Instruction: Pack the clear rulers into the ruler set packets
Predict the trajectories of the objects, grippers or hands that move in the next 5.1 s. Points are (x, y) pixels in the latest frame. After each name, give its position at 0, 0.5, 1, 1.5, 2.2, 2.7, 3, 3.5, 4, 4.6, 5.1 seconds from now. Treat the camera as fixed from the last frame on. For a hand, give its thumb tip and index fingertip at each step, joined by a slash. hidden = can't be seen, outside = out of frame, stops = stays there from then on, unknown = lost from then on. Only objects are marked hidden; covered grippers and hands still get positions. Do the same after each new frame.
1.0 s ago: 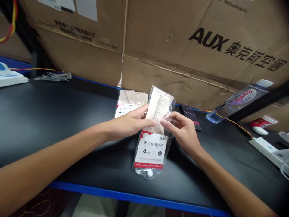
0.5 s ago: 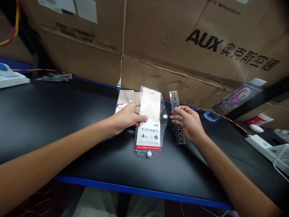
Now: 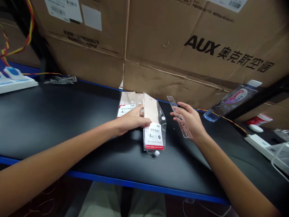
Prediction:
red-trimmed ruler set packet: (153, 124) (156, 114) (154, 120) (155, 121) (159, 132) (151, 151) (152, 135) (105, 100) (107, 103) (110, 106) (110, 106)
red-trimmed ruler set packet: hidden hidden hidden hidden hidden hidden hidden hidden (143, 112) (150, 117) (160, 118)
red-trimmed ruler set packet: (126, 104) (126, 104) (126, 104) (126, 104) (126, 104) (126, 104) (126, 104) (126, 104) (123, 110) (128, 110) (132, 117)
clear stencil ruler: (179, 117) (174, 113) (173, 104) (165, 116) (166, 114) (166, 114) (166, 114) (166, 114) (166, 114) (166, 114) hidden
left hand: (151, 124)/(153, 113) (152, 120)/(148, 106) (155, 124)/(151, 121) (156, 133)/(155, 123) (161, 144)/(157, 145) (162, 153)/(163, 136) (159, 128)/(157, 111) (106, 98)/(106, 89) (128, 105)/(127, 103) (145, 113)/(142, 110) (156, 117)/(151, 108)
right hand: (174, 110)/(177, 103) (175, 116)/(178, 101) (174, 110)/(182, 98) (170, 119)/(166, 116) (170, 119)/(165, 117) (163, 122)/(162, 114) (171, 112)/(175, 104) (160, 122)/(158, 113) (146, 132)/(144, 127) (161, 121)/(166, 124) (170, 115)/(176, 114)

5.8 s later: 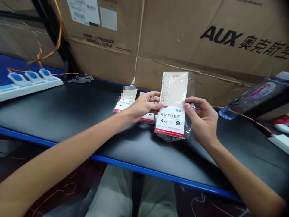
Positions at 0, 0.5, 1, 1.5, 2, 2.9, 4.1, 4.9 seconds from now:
red-trimmed ruler set packet: (173, 105) (174, 107) (170, 105) (157, 98) (158, 105) (184, 112) (186, 110) (186, 110)
red-trimmed ruler set packet: hidden hidden hidden (170, 119) (170, 119) (170, 119) (155, 126) (161, 131)
clear stencil ruler: (166, 95) (170, 95) (184, 109) (178, 112) (179, 112) hidden hidden hidden
left hand: (166, 106)/(166, 98) (170, 110)/(168, 105) (165, 107)/(164, 103) (153, 96)/(152, 95) (157, 100)/(155, 100) (152, 120)/(154, 107) (155, 122)/(158, 116) (168, 126)/(164, 119)
right hand: (185, 106)/(185, 102) (179, 109)/(183, 109) (181, 108)/(187, 102) (181, 111)/(182, 109) (178, 110)/(177, 106) (198, 104)/(202, 97) (158, 132)/(152, 123) (166, 119)/(165, 123)

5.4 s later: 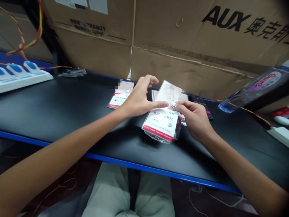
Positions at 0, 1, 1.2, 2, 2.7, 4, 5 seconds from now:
red-trimmed ruler set packet: (183, 100) (183, 100) (189, 110) (123, 77) (118, 95) stops
red-trimmed ruler set packet: hidden hidden hidden hidden hidden (166, 128) (162, 111)
clear stencil ruler: (171, 99) (201, 98) (199, 100) (186, 109) (177, 104) hidden hidden
clear stencil ruler: hidden hidden hidden hidden hidden (165, 108) (161, 98)
left hand: (167, 107)/(161, 88) (170, 104)/(166, 102) (192, 111)/(182, 99) (125, 80)/(120, 75) (143, 100)/(140, 96) (169, 121)/(170, 120) (163, 108)/(166, 102)
right hand: (173, 107)/(172, 108) (205, 95)/(202, 92) (204, 96)/(201, 93) (184, 105)/(183, 100) (178, 109)/(178, 109) (166, 119)/(168, 121) (174, 108)/(175, 106)

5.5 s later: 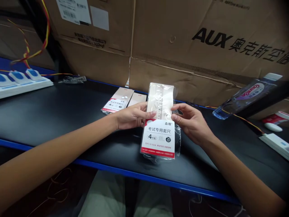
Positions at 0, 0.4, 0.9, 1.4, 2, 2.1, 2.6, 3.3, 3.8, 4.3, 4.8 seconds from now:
red-trimmed ruler set packet: (159, 122) (158, 123) (156, 115) (137, 99) (133, 109) (134, 111) (126, 105) stops
brown-trimmed ruler set packet: hidden hidden hidden (156, 115) (156, 115) (157, 116) (161, 112) (157, 127) (159, 131) (158, 116) (162, 114)
clear stencil ruler: (159, 107) (160, 110) (170, 113) (176, 114) hidden hidden hidden hidden hidden hidden hidden
clear stencil ruler: hidden hidden hidden hidden hidden hidden (158, 104) (161, 115) (161, 118) (155, 104) (161, 102)
left hand: (159, 115)/(161, 112) (160, 119)/(161, 117) (160, 114)/(157, 115) (140, 94)/(138, 92) (135, 100)/(133, 92) (141, 105)/(140, 99) (153, 106)/(146, 114) (162, 118)/(159, 121) (161, 115)/(161, 116) (158, 107)/(159, 108) (165, 112)/(158, 120)
right hand: (171, 117)/(173, 111) (168, 118)/(170, 114) (167, 116)/(173, 111) (178, 110)/(180, 108) (162, 121)/(161, 108) (163, 121)/(162, 105) (175, 116)/(175, 104) (167, 127)/(172, 129) (175, 123)/(177, 127) (171, 113)/(174, 112) (168, 115)/(173, 113)

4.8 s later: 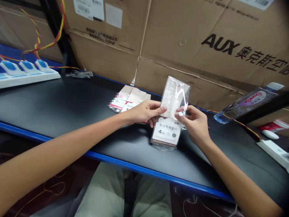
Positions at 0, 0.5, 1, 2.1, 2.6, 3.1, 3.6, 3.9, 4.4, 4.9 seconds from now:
brown-trimmed ruler set packet: (171, 113) (163, 108) (147, 105) (139, 106) (142, 108) (147, 108) (147, 109) stops
clear stencil ruler: (170, 101) (184, 113) (179, 114) (178, 112) (179, 114) stops
left hand: (174, 110)/(165, 118) (164, 103)/(153, 112) (149, 98)/(139, 103) (137, 93)/(130, 91) (134, 97)/(131, 92) (137, 96)/(137, 93) (152, 121)/(151, 120) (154, 120)/(152, 121) (157, 120)/(156, 120) (156, 119)/(155, 121)
right hand: (174, 114)/(179, 113) (184, 107)/(187, 109) (181, 112)/(184, 108) (178, 115)/(180, 115) (150, 130)/(146, 122) (153, 125)/(149, 124) (156, 120)/(155, 116) (159, 118)/(159, 113) (158, 119)/(157, 117) (157, 120)/(155, 119)

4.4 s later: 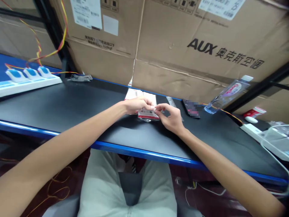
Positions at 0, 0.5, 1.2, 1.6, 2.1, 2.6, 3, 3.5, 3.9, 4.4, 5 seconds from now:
brown-trimmed ruler set packet: (149, 105) (147, 105) (146, 104) (147, 104) (146, 101) (144, 96) stops
left hand: (156, 111)/(154, 112) (154, 111)/(154, 114) (153, 109)/(151, 110) (151, 108)/(152, 110) (146, 107)/(148, 107) (146, 119)/(149, 121) (149, 115)/(151, 119) (149, 116)/(152, 119) (151, 115)/(154, 118) (148, 118)/(151, 120) (152, 113)/(156, 116)
right hand: (156, 111)/(156, 110) (156, 112)/(153, 112) (155, 115)/(150, 117) (159, 112)/(159, 114) (163, 122)/(164, 123) (154, 122)/(153, 122) (156, 123)/(153, 123) (156, 126)/(152, 124) (157, 118)/(154, 115) (155, 118)/(155, 121) (156, 117)/(156, 113)

